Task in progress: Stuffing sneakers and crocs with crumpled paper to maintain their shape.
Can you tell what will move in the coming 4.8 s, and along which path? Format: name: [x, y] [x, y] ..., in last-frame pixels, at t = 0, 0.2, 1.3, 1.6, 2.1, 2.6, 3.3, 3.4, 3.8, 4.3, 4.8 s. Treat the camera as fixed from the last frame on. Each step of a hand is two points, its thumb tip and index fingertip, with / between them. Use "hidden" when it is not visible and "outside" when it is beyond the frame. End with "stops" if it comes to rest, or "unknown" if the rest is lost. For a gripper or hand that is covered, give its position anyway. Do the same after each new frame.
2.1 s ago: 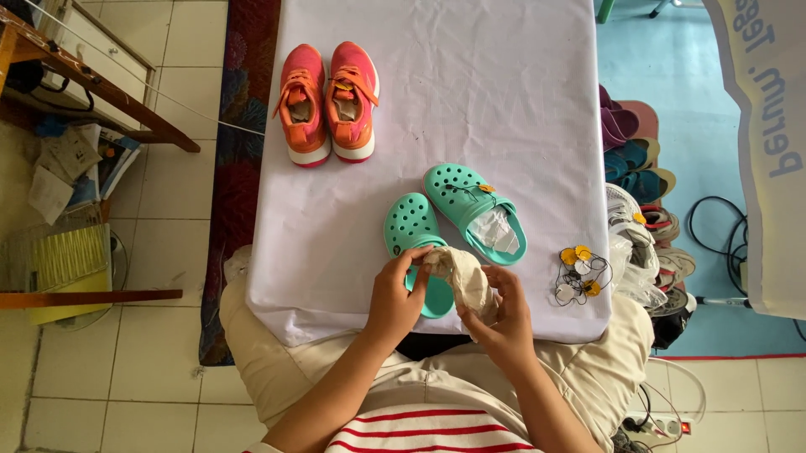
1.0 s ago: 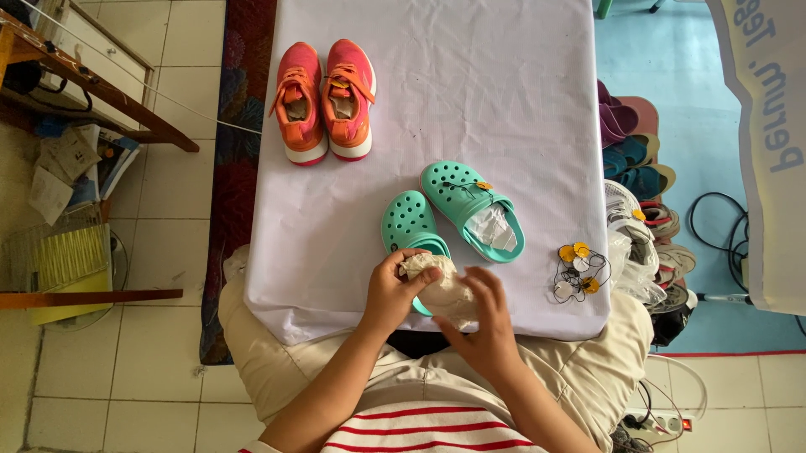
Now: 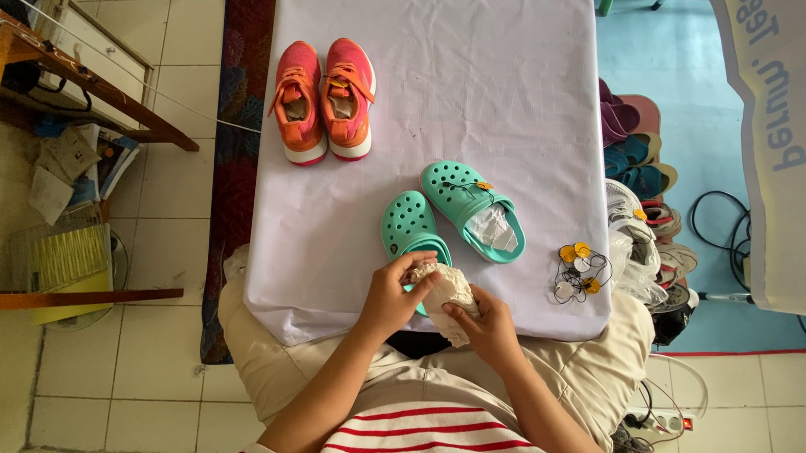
crumpled beige paper wad: [447, 299] [448, 303] [440, 314] [443, 309] [450, 300] [445, 297] [438, 286] [436, 286] [433, 277] stops
left hand: [441, 276]/[435, 254] [444, 279]/[436, 262] [429, 265]/[419, 284] [422, 261]/[413, 281] [406, 255]/[404, 258] [412, 258]/[409, 261] [431, 278]/[429, 272] [427, 280]/[429, 274] [438, 307]/[448, 285] [450, 324]/[452, 276] [438, 322]/[444, 267]
right hand: [439, 306]/[447, 304] [443, 309]/[449, 302] [439, 327]/[436, 304] [452, 322]/[448, 292] [467, 314]/[464, 288] [452, 310]/[457, 281] [439, 294]/[455, 278] [439, 294]/[454, 280] [444, 291]/[454, 277] [450, 307]/[460, 270] [462, 296]/[449, 276]

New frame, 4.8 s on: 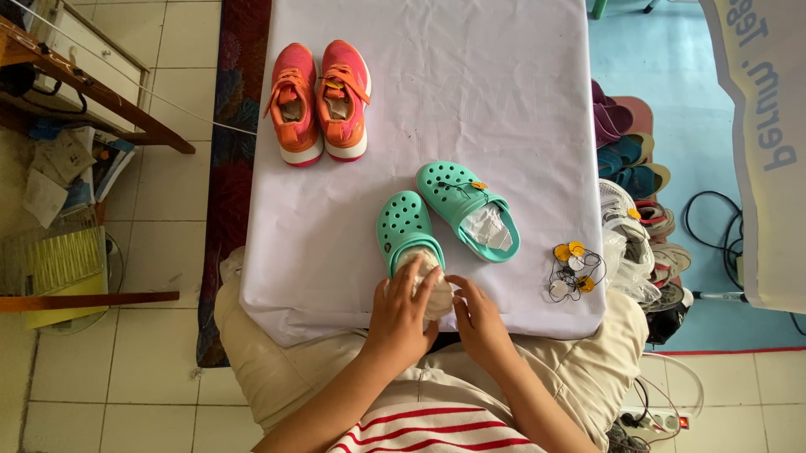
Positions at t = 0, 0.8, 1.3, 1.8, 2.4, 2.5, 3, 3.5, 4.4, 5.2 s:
crumpled beige paper wad: [426, 279] [407, 270] [405, 272] [404, 271] [406, 272] [406, 273] [407, 272] [409, 273] [415, 288] [435, 292]
mint green croc without tag: [408, 242] [408, 242] [403, 244] [403, 245] [403, 245] [403, 245] [403, 245] [402, 245] [413, 253] [447, 257]
left hand: [434, 321]/[440, 266] [405, 293]/[420, 270] [414, 287]/[392, 243] [412, 289]/[375, 240] [402, 274]/[361, 230] [409, 266]/[363, 223] [413, 266]/[368, 224] [409, 261]/[374, 236] [410, 267]/[380, 237] [454, 313]/[411, 239]
right hand: [458, 294]/[445, 275] [431, 319]/[420, 302] [425, 314]/[418, 303] [422, 316]/[418, 304] [426, 321]/[419, 302] [426, 321]/[420, 303] [427, 321]/[421, 302] [429, 320]/[423, 304] [441, 298]/[459, 269] [443, 282]/[457, 266]

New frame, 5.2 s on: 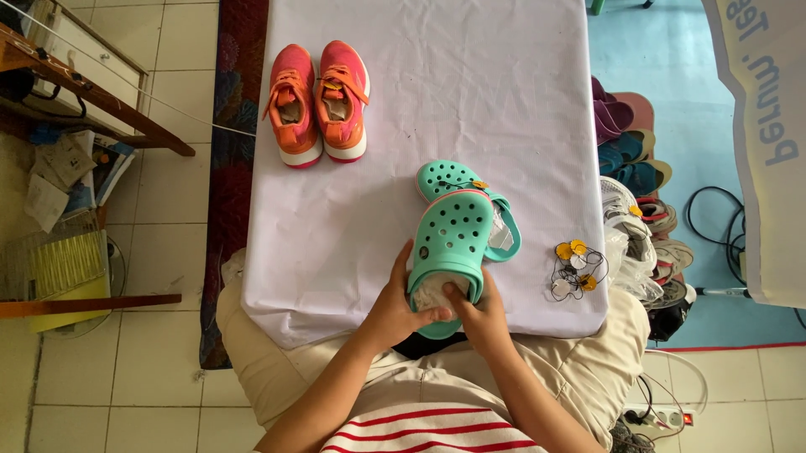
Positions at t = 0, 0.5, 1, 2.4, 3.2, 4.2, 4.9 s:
crumpled beige paper wad: [436, 293] [437, 288] [435, 301] [426, 316] [442, 302] [449, 291] [449, 298]
mint green croc without tag: [448, 258] [444, 255] [433, 262] [431, 271] [457, 263] [463, 254] [463, 260]
left hand: [456, 315]/[411, 240] [443, 302]/[427, 273] [447, 293]/[412, 244] [421, 287]/[413, 257] [452, 299]/[433, 271] [452, 308]/[442, 277] [442, 314]/[435, 280]
right hand: [444, 283]/[458, 267] [436, 310]/[449, 268] [428, 313]/[444, 271] [424, 303]/[437, 283] [457, 292]/[463, 273] [446, 304]/[462, 276] [460, 295]/[466, 280]

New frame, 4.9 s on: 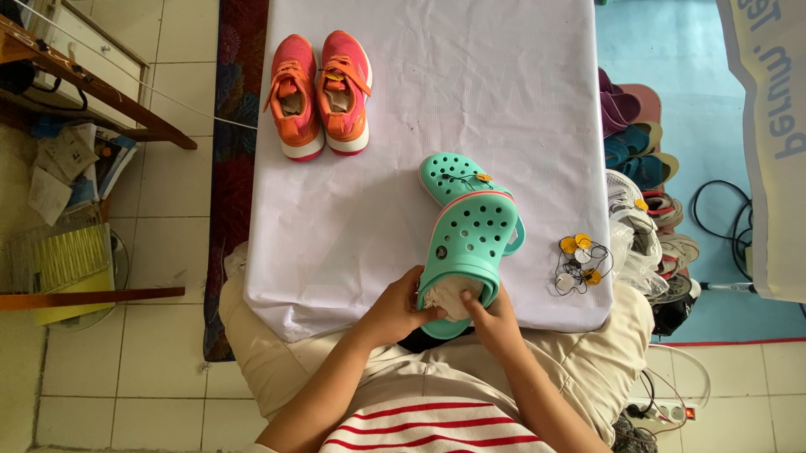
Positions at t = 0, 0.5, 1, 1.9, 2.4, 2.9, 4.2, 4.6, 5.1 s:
crumpled beige paper wad: [451, 296] [440, 315] [439, 321] [451, 313] [438, 312] [446, 300] [442, 280] [434, 292] [435, 301]
mint green croc without tag: [466, 257] [446, 269] [445, 275] [468, 269] [451, 267] [446, 256] [442, 240] [427, 250] [436, 259]
left hand: [444, 312]/[437, 277] [442, 300]/[425, 247] [428, 301]/[422, 251] [454, 304]/[424, 246] [429, 294]/[430, 269] [442, 289]/[436, 262] [441, 293]/[429, 278] [444, 279]/[417, 256] [444, 289]/[425, 263]
right hand: [462, 292]/[469, 277] [448, 298]/[461, 266] [450, 296]/[457, 268] [478, 290]/[480, 268] [446, 303]/[466, 263] [440, 308]/[449, 286] [445, 298]/[449, 294] [433, 310]/[439, 297] [436, 304]/[437, 293]

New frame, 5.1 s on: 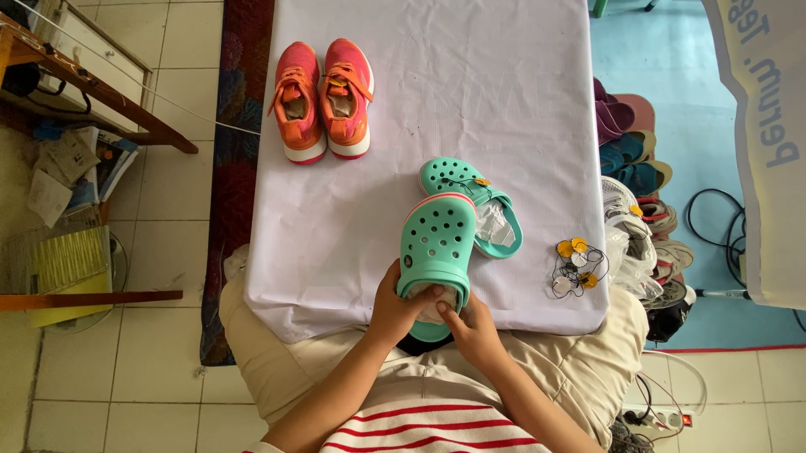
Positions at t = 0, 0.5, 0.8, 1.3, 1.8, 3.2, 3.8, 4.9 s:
mint green croc without tag: [436, 259] [427, 270] [420, 270] [436, 258] [438, 261] [446, 253] stops
left hand: [444, 288]/[425, 263] [417, 294]/[405, 247] [415, 289]/[402, 251] [439, 290]/[415, 244] [437, 289]/[426, 267] [448, 303]/[431, 271] [456, 307]/[434, 270] [444, 296]/[431, 262]
right hand: [436, 304]/[437, 293] [428, 314]/[433, 293] [420, 319]/[438, 309] [457, 299]/[443, 292] [447, 302]/[442, 295] [454, 293]/[445, 293] [441, 300]/[445, 294] [444, 307]/[453, 300]

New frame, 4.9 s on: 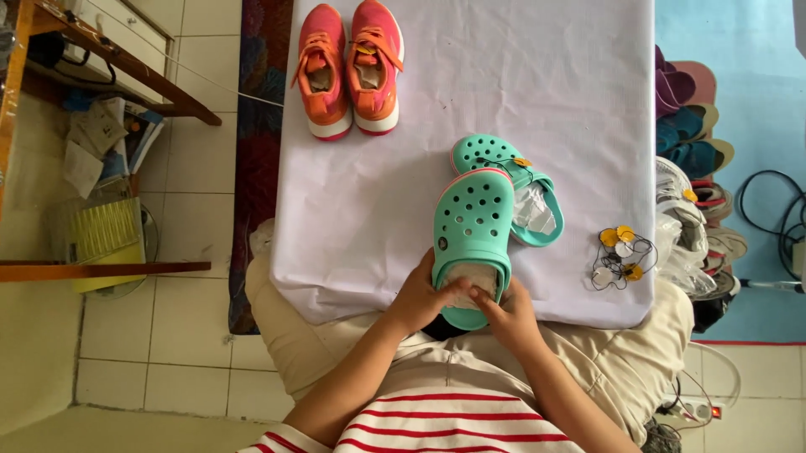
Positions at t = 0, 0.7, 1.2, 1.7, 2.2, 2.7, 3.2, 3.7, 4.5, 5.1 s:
crumpled beige paper wad: [470, 283] [463, 284] [448, 296] [447, 298] [447, 299] [443, 299] [469, 291] [466, 285] [479, 270] [478, 271]
mint green croc without tag: [472, 240] [466, 240] [450, 251] [452, 252] [450, 254] [449, 252] [480, 245] [472, 239] [488, 233] [490, 233]
left hand: [470, 283]/[456, 246] [467, 265]/[453, 251] [447, 270]/[428, 226] [439, 272]/[428, 225] [436, 270]/[426, 224] [430, 268]/[429, 229] [471, 283]/[451, 228] [468, 272]/[459, 262] [470, 285]/[450, 237] [470, 297]/[459, 251]
right hand: [469, 293]/[477, 286] [475, 275]/[468, 279] [451, 290]/[456, 269] [454, 289]/[459, 278] [454, 293]/[457, 263] [447, 300]/[450, 272] [481, 291]/[478, 282] [467, 294]/[470, 275] [481, 279]/[478, 266] [481, 282]/[483, 265]

